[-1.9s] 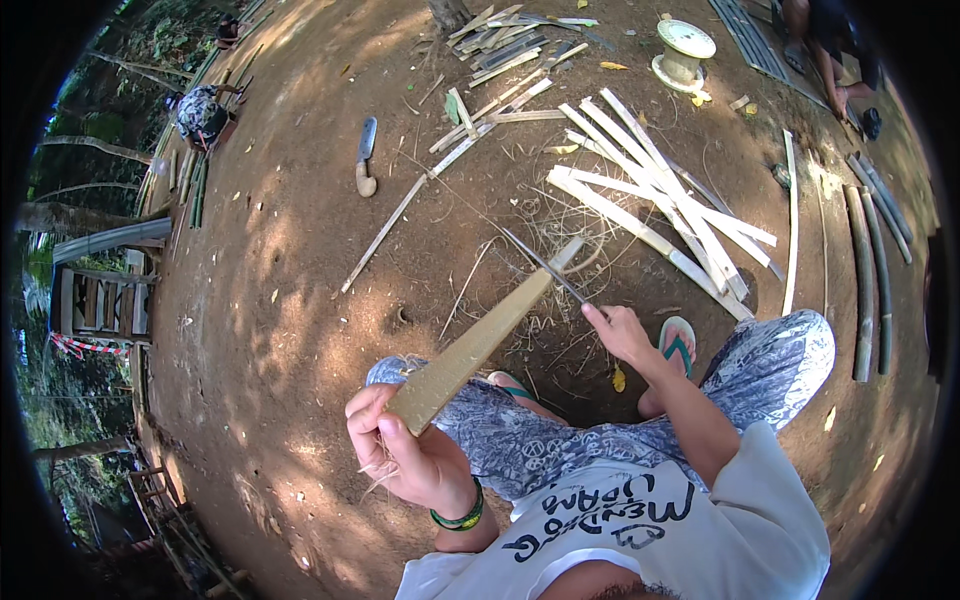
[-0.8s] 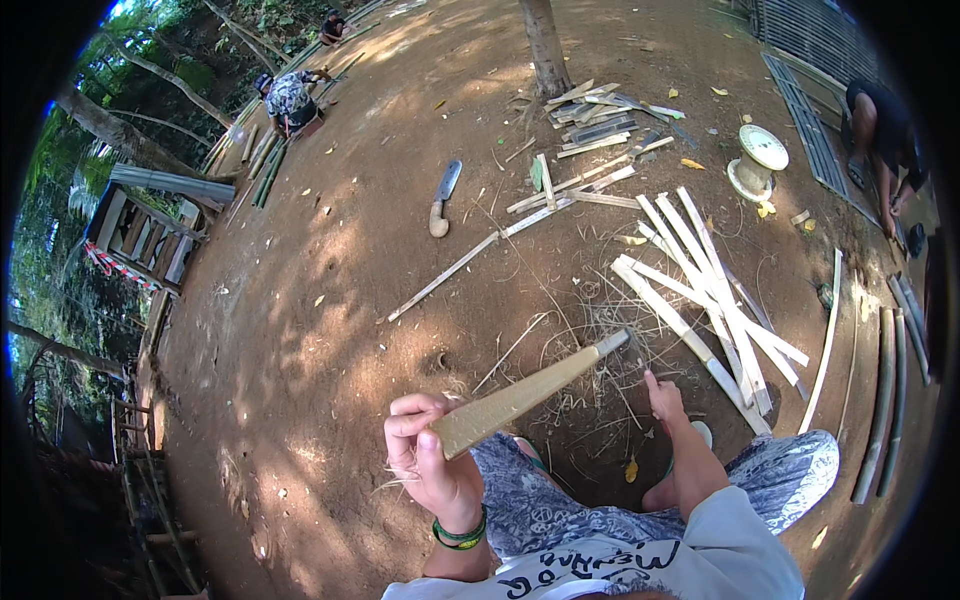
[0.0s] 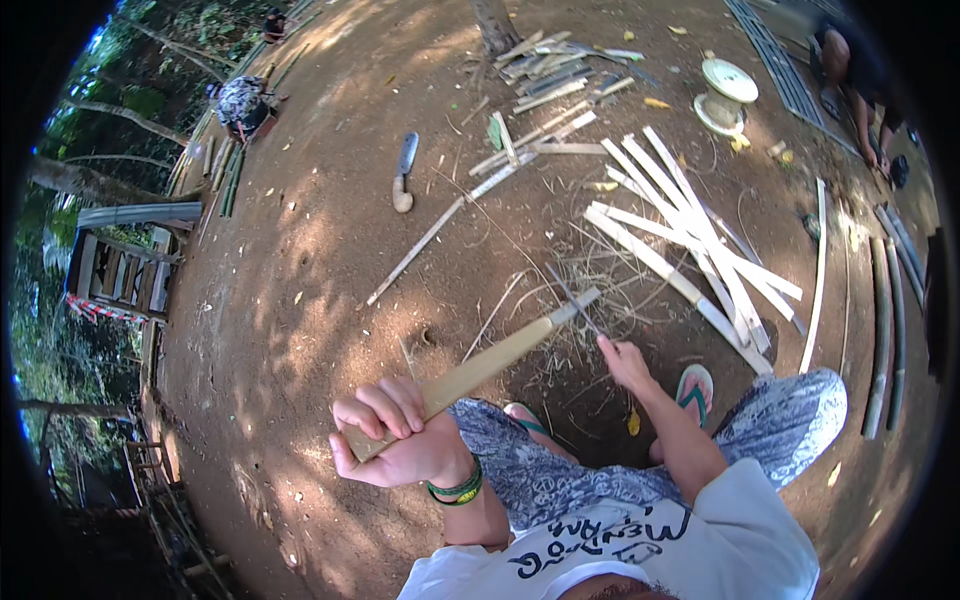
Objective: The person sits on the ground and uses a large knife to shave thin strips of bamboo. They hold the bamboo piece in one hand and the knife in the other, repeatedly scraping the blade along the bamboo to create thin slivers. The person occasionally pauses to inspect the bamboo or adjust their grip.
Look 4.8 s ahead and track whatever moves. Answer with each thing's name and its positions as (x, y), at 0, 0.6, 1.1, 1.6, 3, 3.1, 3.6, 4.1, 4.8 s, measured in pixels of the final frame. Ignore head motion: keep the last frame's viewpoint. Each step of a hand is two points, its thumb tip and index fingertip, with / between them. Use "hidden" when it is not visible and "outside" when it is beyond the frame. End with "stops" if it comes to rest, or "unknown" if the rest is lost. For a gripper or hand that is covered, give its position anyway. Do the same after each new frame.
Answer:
long flat bamboo strip: (514, 345) (521, 334) (525, 334) (527, 334) (568, 283) (587, 250) (572, 275) (549, 281) (553, 316)
long machete with reddish handle: (581, 310) (579, 311) (582, 312) (575, 319) (644, 131) (655, 113) (578, 165) (563, 334) (562, 279)
left hand: (324, 437)/(377, 436) (315, 437)/(369, 437) (317, 430)/(376, 433) (329, 442)/(389, 442) (483, 470)/(475, 425) (509, 443)/(492, 386) (554, 362)/(572, 340) (545, 353)/(553, 327) (541, 403)/(557, 377)
right hand: (598, 342)/(605, 360) (600, 330)/(615, 351) (601, 341)/(611, 362) (597, 343)/(607, 364) (610, 173)/(615, 176) (622, 163)/(629, 165) (613, 235)/(631, 242) (620, 332)/(633, 316) (628, 311)/(640, 299)

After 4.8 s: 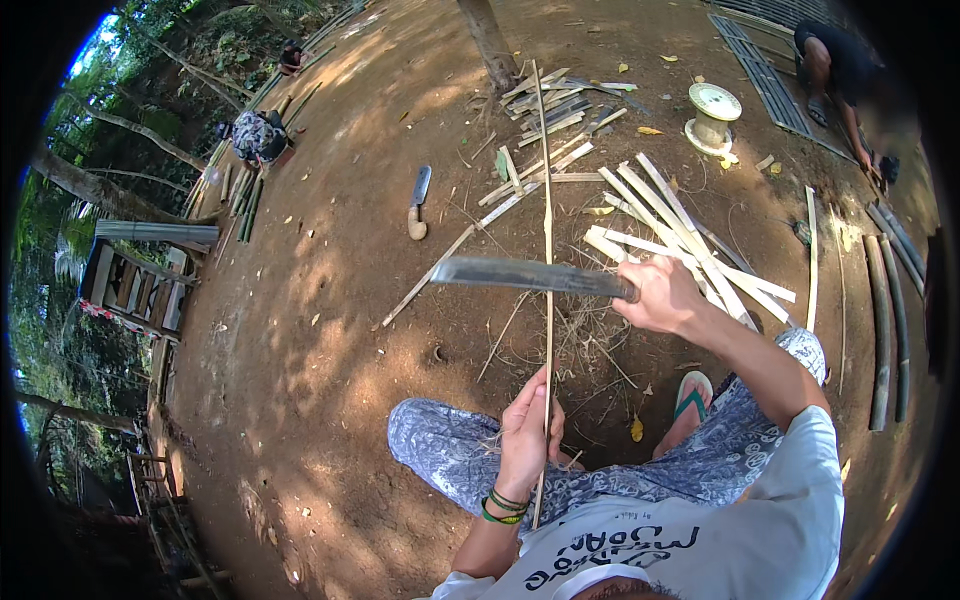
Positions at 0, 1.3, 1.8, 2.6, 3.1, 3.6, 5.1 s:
long flat bamboo strip: (549, 307) (541, 311) (546, 321) (563, 356) (564, 287) (599, 287) (556, 304)
long machete with reddish handle: (558, 279) (559, 318) (556, 287) (635, 153) (602, 159) (628, 178) (557, 274)
left hand: (540, 384)/(555, 363) (528, 426)/(545, 402) (525, 443)/(541, 419) (520, 488)/(535, 472) (566, 394)/(575, 372) (578, 341)/(597, 339) (569, 350)/(552, 305)
right hand: (617, 304)/(627, 294) (615, 312)/(620, 294) (615, 305)/(620, 286) (667, 198)/(678, 198) (611, 222)/(616, 227) (603, 238)/(619, 239) (619, 276)/(622, 268)

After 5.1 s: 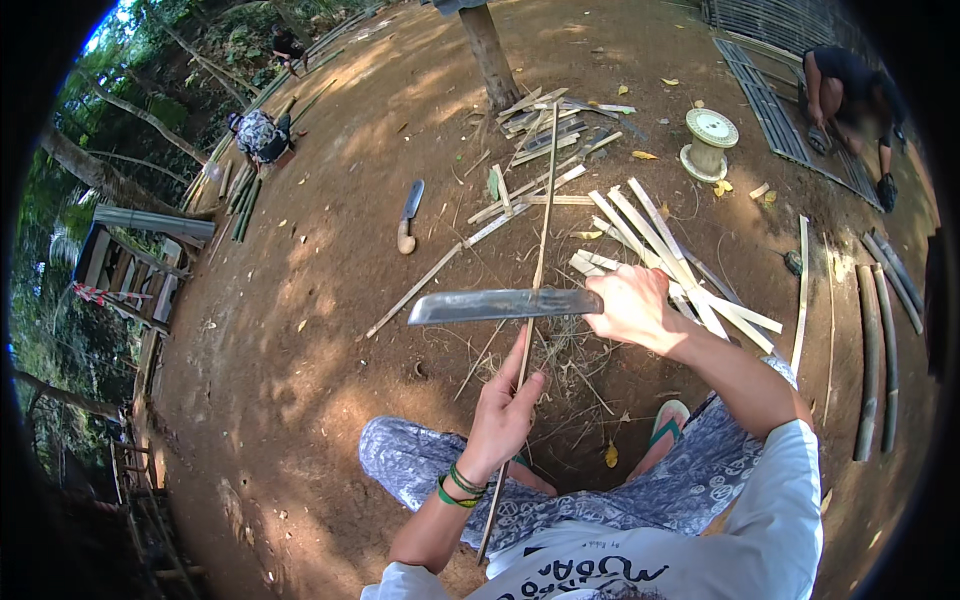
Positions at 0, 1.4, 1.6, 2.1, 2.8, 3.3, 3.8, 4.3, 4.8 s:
long flat bamboo strip: (530, 333) (545, 377) (492, 371) (522, 338) (533, 372) (508, 413) (471, 413) (463, 423) (515, 409)
long machete with reddish handle: (533, 303) (643, 187) (619, 176) (531, 319) (581, 210) (577, 226) (493, 268) (476, 271) (571, 279)
left hand: (539, 380)/(526, 334) (501, 517)/(499, 490) (491, 470)/(494, 453) (530, 401)/(527, 406) (515, 463)/(518, 468) (508, 478)/(512, 486) (484, 471)/(488, 482) (475, 473)/(479, 484) (497, 446)/(517, 464)
right hand: (596, 308)/(599, 300) (674, 223)/(681, 223) (656, 227)/(662, 228) (591, 322)/(597, 310) (628, 252)/(636, 251) (609, 250)/(623, 246) (510, 283)/(516, 272) (492, 282)/(499, 274) (604, 307)/(628, 305)

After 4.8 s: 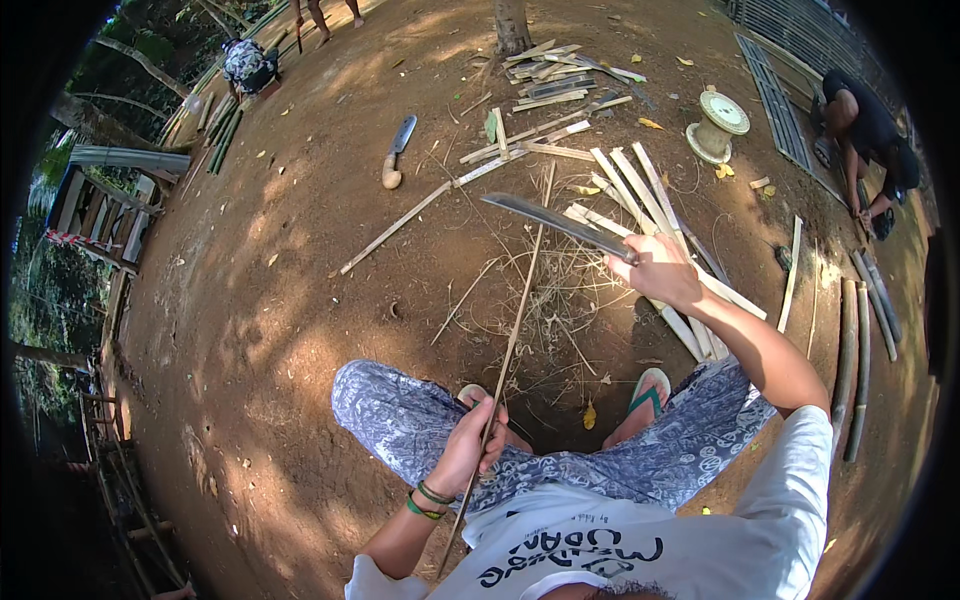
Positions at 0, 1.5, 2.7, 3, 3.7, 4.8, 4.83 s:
long flat bamboo strip: (507, 360) (555, 332) (557, 355) (562, 359) (581, 358) (571, 370) (576, 371)
long machete with reddish handle: (578, 229) (578, 294) (625, 238) (698, 167) (655, 170) (629, 188) (630, 185)
left hand: (485, 400)/(505, 421) (535, 409)/(530, 427) (509, 469)/(501, 476) (515, 471)/(501, 475) (526, 463)/(505, 462) (511, 475)/(489, 476) (512, 475)/(489, 476)
right hand: (610, 264)/(633, 266) (633, 316)/(649, 302) (681, 259)/(688, 255) (686, 216)/(687, 234) (660, 230)/(667, 239) (652, 242)/(651, 231) (652, 240)/(653, 231)

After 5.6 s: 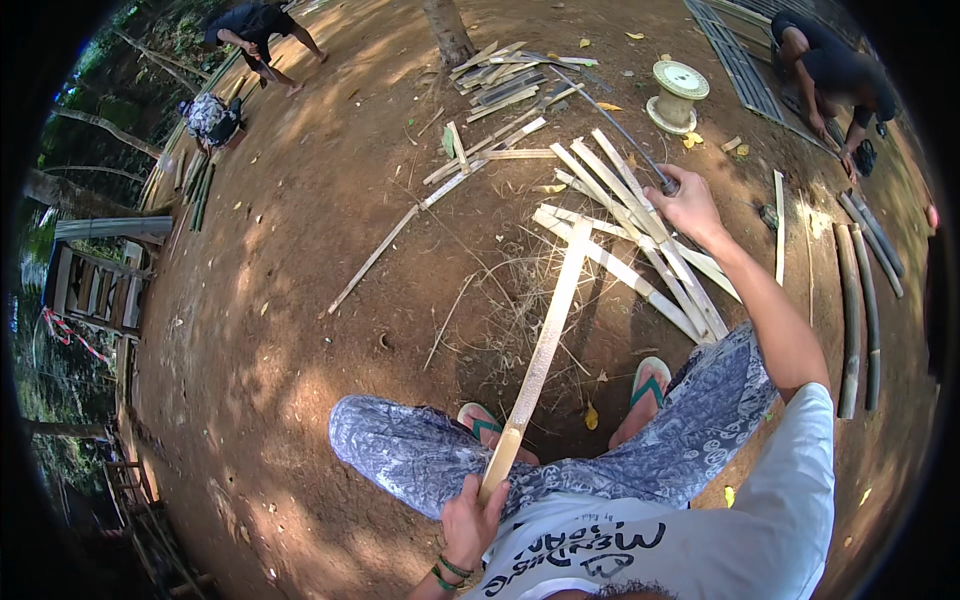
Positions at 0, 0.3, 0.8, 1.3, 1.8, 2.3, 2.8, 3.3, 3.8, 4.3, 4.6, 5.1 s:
long flat bamboo strip: (534, 384) (549, 374) (554, 381) (563, 374) (541, 376) (515, 329) (518, 325) (526, 352) (520, 318) (523, 326) (523, 332) (513, 342)
long machete with reddish handle: (624, 135) (591, 153) (563, 172) (570, 172) (647, 107) (530, 300) (535, 277) (644, 132) (526, 288) (531, 280) (530, 295) (606, 137)
left hand: (506, 487)/(484, 497) (507, 484)/(484, 493) (510, 484)/(487, 493) (516, 484)/(491, 493) (504, 487)/(487, 498) (508, 398)/(514, 416) (501, 420)/(505, 442) (476, 483)/(494, 495) (487, 394)/(526, 418) (501, 399)/(530, 418) (500, 408)/(527, 427) (506, 439)/(510, 446)
right hand: (650, 190)/(656, 171) (616, 220)/(611, 210) (612, 227)/(610, 215) (633, 208)/(627, 187) (660, 165)/(670, 160) (586, 314)/(595, 295) (605, 289)/(610, 267) (678, 188)/(684, 188) (593, 306)/(605, 289) (603, 290)/(613, 271) (600, 302)/(608, 280) (646, 202)/(652, 208)

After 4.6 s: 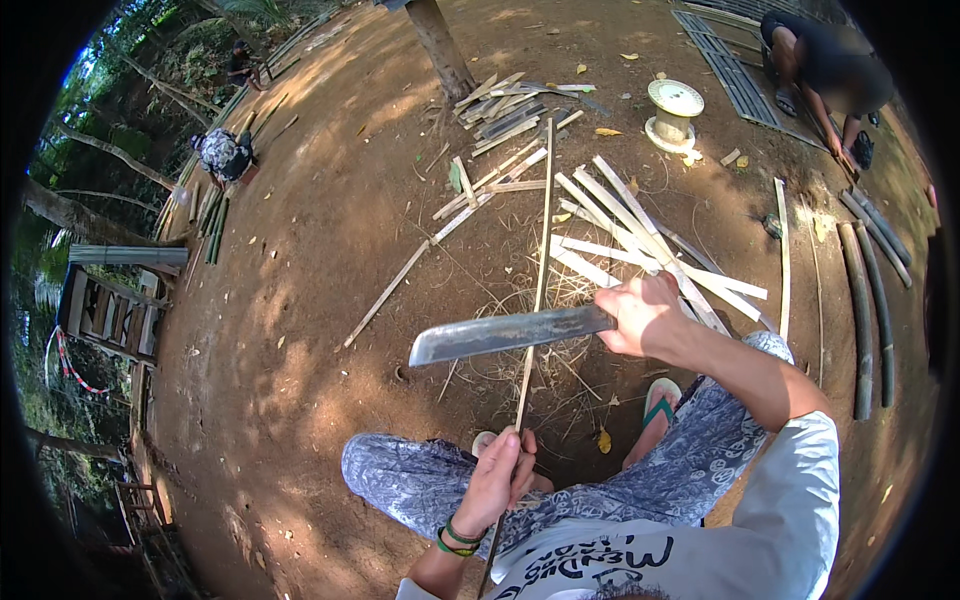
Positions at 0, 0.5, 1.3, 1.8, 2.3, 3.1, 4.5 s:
long flat bamboo strip: (528, 363) (519, 373) (537, 364) (526, 356) (518, 363) (527, 384) (536, 340)
long machete with reddish handle: (535, 327) (602, 167) (570, 245) (545, 318) (541, 324) (576, 214) (648, 124)
left hand: (507, 437)/(534, 454) (514, 467)/(518, 473) (528, 453)/(526, 462) (526, 417)/(526, 430) (513, 435)/(523, 446) (512, 468)/(522, 468) (526, 440)/(515, 447)
right hand: (604, 330)/(611, 308) (643, 229)/(651, 234) (631, 281)/(640, 269) (608, 331)/(614, 310) (605, 319)/(616, 300) (628, 259)/(637, 255) (651, 196)/(652, 192)

